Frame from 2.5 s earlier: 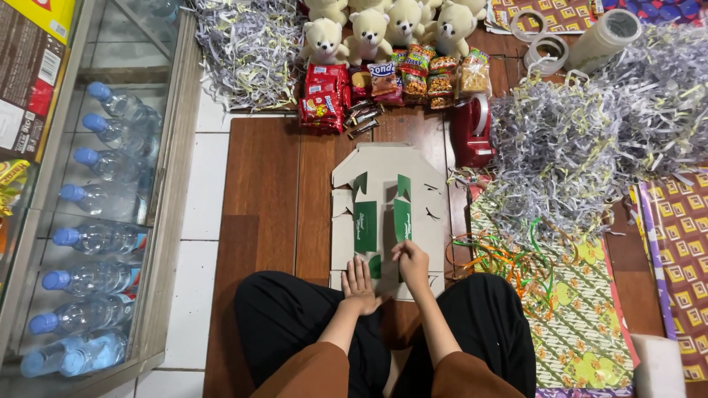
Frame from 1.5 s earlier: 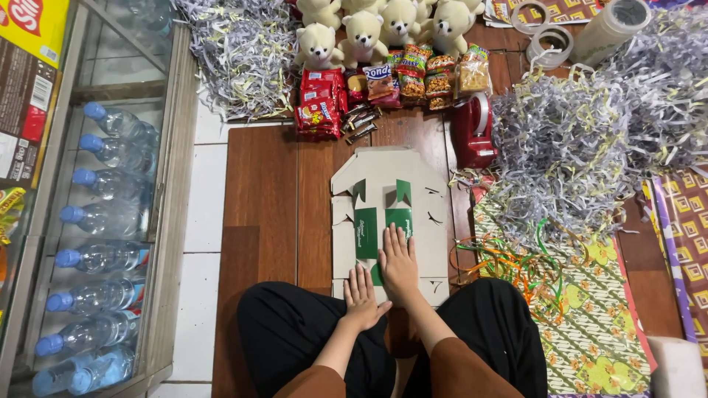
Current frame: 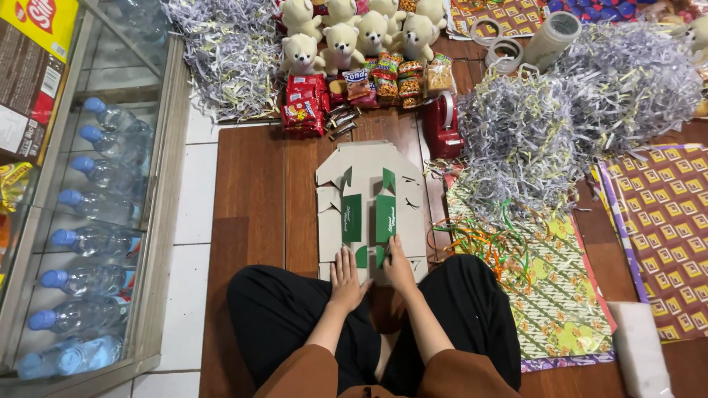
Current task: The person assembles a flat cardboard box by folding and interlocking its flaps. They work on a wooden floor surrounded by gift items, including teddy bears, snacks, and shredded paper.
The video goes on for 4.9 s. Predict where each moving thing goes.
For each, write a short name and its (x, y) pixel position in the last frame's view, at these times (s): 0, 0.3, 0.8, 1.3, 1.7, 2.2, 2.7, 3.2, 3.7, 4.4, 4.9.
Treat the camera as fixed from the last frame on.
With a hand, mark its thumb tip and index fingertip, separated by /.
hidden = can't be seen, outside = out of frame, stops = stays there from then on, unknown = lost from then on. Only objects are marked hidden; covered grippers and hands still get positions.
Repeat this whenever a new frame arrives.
left hand: (372, 280)/(352, 252) (363, 276)/(352, 255) (343, 266)/(336, 251) (373, 280)/(356, 254) (372, 280)/(357, 255) (373, 277)/(356, 254) (375, 277)/(358, 255) stops
right hand: (386, 260)/(391, 236) (392, 256)/(395, 234) (401, 258)/(406, 239) (391, 269)/(401, 248) (386, 267)/(387, 235) (388, 269)/(384, 238) (382, 257)/(390, 218) (394, 255)/(398, 220) (351, 249)/(344, 223) (354, 250)/(348, 216) (356, 247)/(346, 215)

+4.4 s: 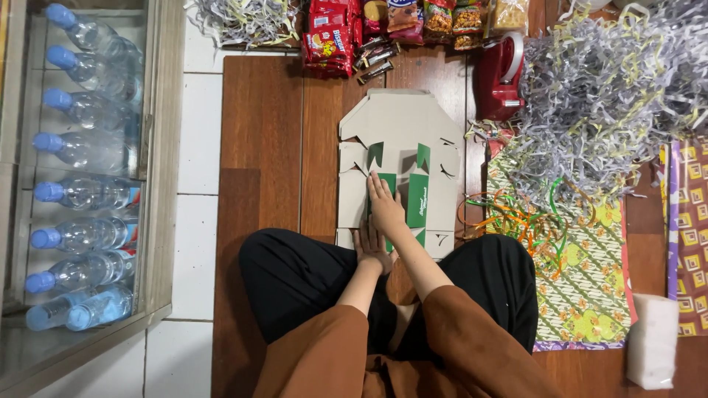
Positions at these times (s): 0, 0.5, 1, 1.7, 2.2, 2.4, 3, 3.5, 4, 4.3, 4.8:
green and grey cardboard box blank: (398, 177) (398, 174) (397, 179) (398, 189) (396, 188) (396, 186) (392, 191) (390, 186) (392, 186) (397, 188) (400, 189)
left hand: (397, 247)/(380, 226) (396, 247)/(378, 225) (397, 249)/(383, 223) (380, 243)/(369, 224) (382, 251)/(367, 228) (381, 251)/(362, 227) (378, 239)/(361, 229) (350, 226)/(353, 230) (360, 228)/(364, 234) (364, 241)/(362, 251) (369, 245)/(362, 259)
right hand: (375, 216)/(371, 179) (377, 214)/(369, 177) (381, 232)/(371, 203) (398, 268)/(390, 254) (391, 250)/(402, 232) (381, 254)/(395, 230) (379, 272)/(368, 248) (374, 273)/(373, 264) (383, 262)/(379, 254) stops

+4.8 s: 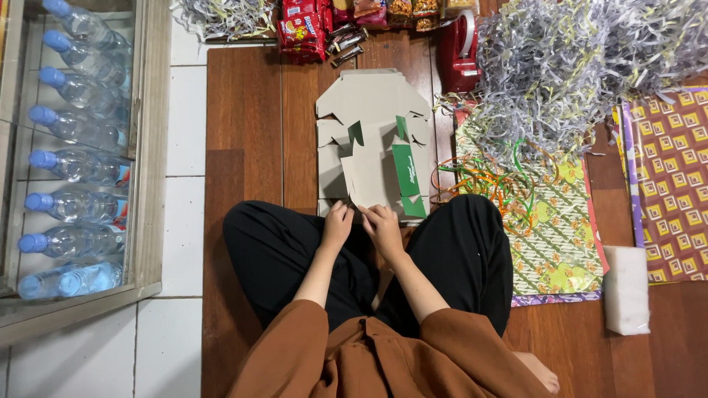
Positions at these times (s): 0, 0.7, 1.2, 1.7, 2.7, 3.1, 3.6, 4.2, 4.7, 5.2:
left hand: (351, 208)/(345, 221) (350, 208)/(350, 222) (352, 212)/(343, 226) (351, 210)/(343, 224) (357, 185)/(332, 184) (336, 187)/(326, 195) (339, 205)/(337, 204) (342, 197)/(336, 193) (343, 194)/(341, 193) (346, 205)/(341, 197)
right hand: (364, 217)/(358, 208) (365, 217)/(361, 207) (364, 223)/(363, 221) (366, 218)/(364, 216) (358, 224)/(350, 218) (416, 191)/(425, 180) (402, 187)/(409, 172) (385, 199)/(385, 192) (358, 230)/(357, 206) (360, 215)/(358, 213)

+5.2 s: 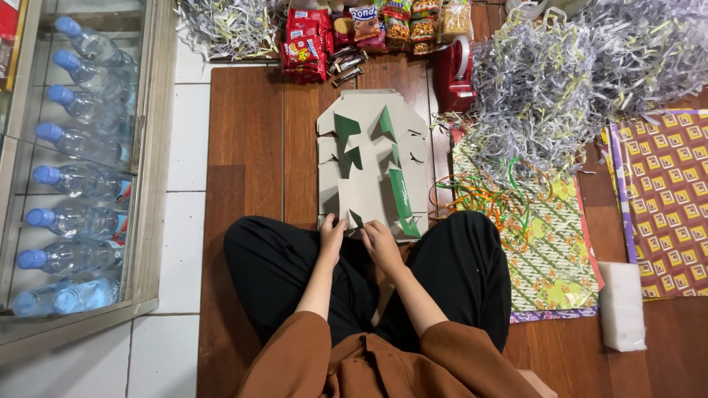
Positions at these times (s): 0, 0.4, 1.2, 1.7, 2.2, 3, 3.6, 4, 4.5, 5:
left hand: (346, 221)/(341, 213) (349, 217)/(338, 208) (352, 222)/(349, 221) (352, 222)/(350, 221) (354, 222)/(347, 214) (358, 224)/(355, 214) stops

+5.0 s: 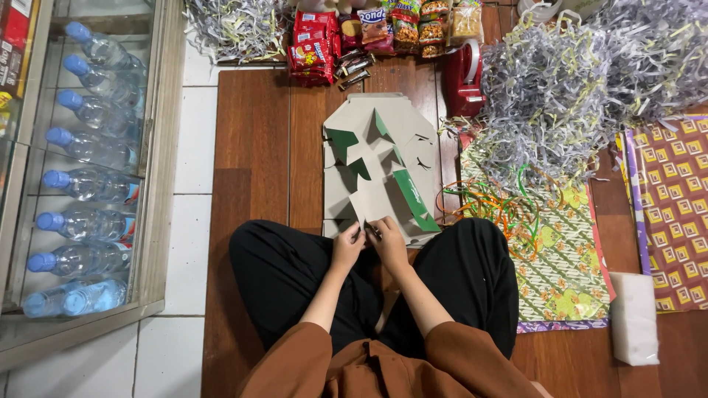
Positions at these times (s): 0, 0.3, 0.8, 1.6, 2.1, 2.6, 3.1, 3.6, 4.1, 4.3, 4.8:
left hand: (365, 232)/(360, 221) (367, 233)/(362, 222) (360, 229)/(355, 218) (362, 228)/(357, 217) (360, 226)/(355, 215) (359, 227)/(356, 217) (362, 230)/(359, 220) (368, 232)/(365, 222) (369, 226)/(352, 215) (367, 224)/(349, 217) (359, 218)/(352, 217)
right hand: (368, 231)/(371, 228) (372, 228)/(376, 230) (364, 238)/(362, 226) (372, 225)/(366, 219) (371, 224)/(368, 219) (369, 233)/(369, 230) (372, 231)/(372, 228) (370, 227)/(368, 222) (413, 204)/(419, 199) (403, 207)/(418, 198) (404, 232)/(403, 202)

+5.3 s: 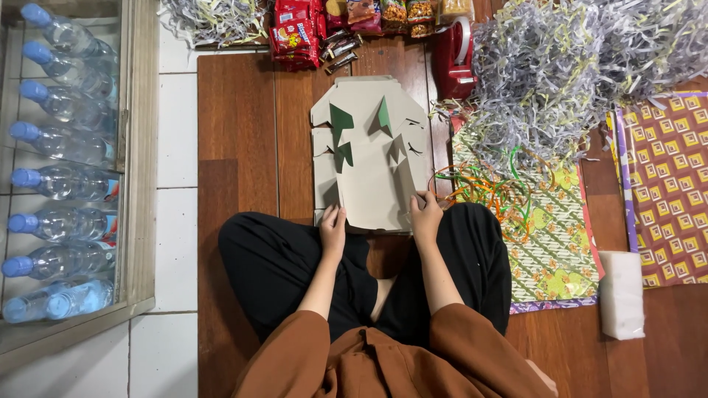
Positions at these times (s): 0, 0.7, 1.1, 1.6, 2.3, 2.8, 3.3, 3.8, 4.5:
right hand: (413, 197)/(417, 193) (411, 196)/(420, 197) (404, 220)/(418, 202) (402, 216)/(404, 214) (417, 203)/(420, 206) (415, 202)/(419, 206) (412, 194)/(419, 198) (397, 192)/(404, 191) (396, 194)/(401, 199)

